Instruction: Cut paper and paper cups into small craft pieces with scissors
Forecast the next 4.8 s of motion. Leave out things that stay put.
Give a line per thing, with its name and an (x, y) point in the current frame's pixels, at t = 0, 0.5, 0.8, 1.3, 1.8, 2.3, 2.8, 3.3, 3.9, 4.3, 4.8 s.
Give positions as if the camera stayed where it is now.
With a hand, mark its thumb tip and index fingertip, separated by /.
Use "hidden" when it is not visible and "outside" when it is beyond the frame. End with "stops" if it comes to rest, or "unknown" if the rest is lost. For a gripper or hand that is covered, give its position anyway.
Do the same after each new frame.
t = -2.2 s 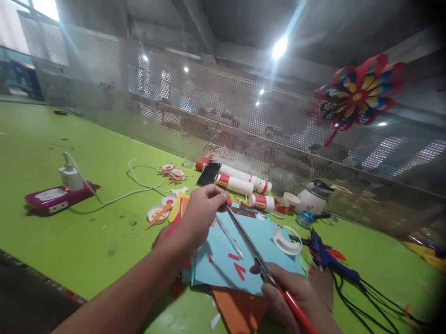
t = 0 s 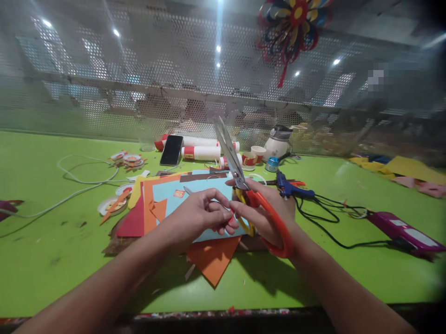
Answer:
large scissors with red and yellow handles: (245, 190) (249, 186) (251, 187) (258, 186) (262, 185) (253, 190) (248, 191) (247, 190) (245, 192) (243, 193) (233, 197)
small red and white paper cup strip: (232, 218) (232, 210) (232, 212) (233, 214) (231, 215) (229, 214) (230, 216) (230, 219) (230, 224) (222, 206) (207, 183)
left hand: (238, 212)/(232, 211) (236, 206)/(233, 217) (234, 208)/(240, 223) (238, 210)/(242, 222) (231, 207)/(245, 228) (231, 205)/(232, 216) (223, 204)/(232, 220) (226, 208)/(229, 223) (235, 221)/(230, 224) (223, 200)/(223, 210) (209, 175)/(208, 188)
right hand: (233, 203)/(228, 187) (235, 197)/(231, 182) (233, 197)/(230, 178) (239, 200)/(235, 174) (240, 199)/(235, 176) (237, 199)/(233, 183) (234, 204)/(226, 184) (232, 208)/(225, 185) (230, 210)/(224, 191) (231, 198)/(225, 190) (230, 196)/(222, 208)

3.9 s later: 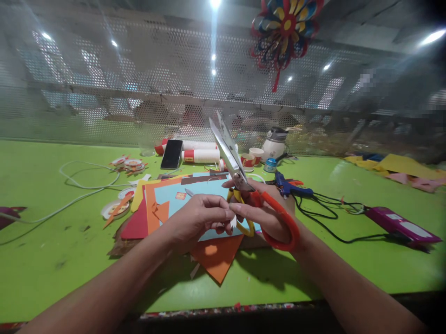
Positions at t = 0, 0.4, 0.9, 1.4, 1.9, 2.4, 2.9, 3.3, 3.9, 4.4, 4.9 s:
large scissors with red and yellow handles: (247, 189) (244, 190) (235, 194) (235, 196) (234, 198) (236, 200) stops
small red and white paper cup strip: (233, 220) (225, 203) (210, 182) (212, 182) (202, 170) (205, 172) stops
left hand: (238, 216)/(233, 220) (226, 197)/(226, 207) (212, 174)/(211, 187) (214, 176)/(211, 184) (205, 174)/(204, 177) (206, 177)/(206, 180) stops
right hand: (233, 207)/(226, 190) (233, 195)/(227, 189) (232, 192)/(225, 205) (231, 190)/(228, 210) (227, 202)/(223, 209) (232, 206)/(226, 211) (230, 207)/(231, 216) (230, 203)/(229, 214) (232, 204)/(229, 214) (230, 207)/(223, 210) (231, 208)/(220, 207)

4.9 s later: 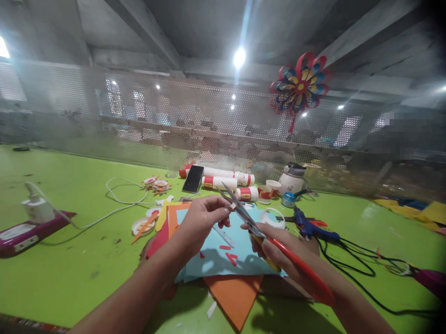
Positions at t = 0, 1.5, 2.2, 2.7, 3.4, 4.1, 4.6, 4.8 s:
large scissors with red and yellow handles: (262, 237) (257, 229) (254, 234) (253, 232) (256, 232) (255, 232) (248, 246) (248, 246)
small red and white paper cup strip: (233, 206) (232, 209) (226, 227) (209, 243) stops
small red and white paper cup strip: (225, 247) (225, 247) (225, 247) (225, 247) (230, 248) (211, 200) (208, 197) (209, 197)
left hand: (235, 211)/(235, 212) (235, 211)/(233, 215) (231, 230)/(226, 231) (217, 239)/(209, 244) (228, 252)/(230, 260) (215, 197)/(212, 201) (209, 191)/(207, 197) (211, 191)/(208, 198)
right hand: (258, 242)/(244, 239) (249, 231)/(250, 231) (244, 235)/(251, 240) (244, 234)/(251, 238) (246, 231)/(251, 236) (248, 237)/(247, 241) (237, 250)/(240, 258) (235, 249)/(242, 261)

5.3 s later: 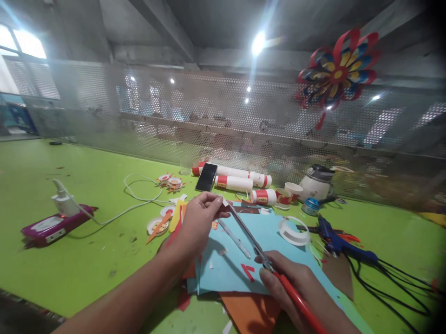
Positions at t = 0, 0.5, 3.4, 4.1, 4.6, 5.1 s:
right hand: (259, 266)/(258, 276) (259, 272)/(252, 268) unknown

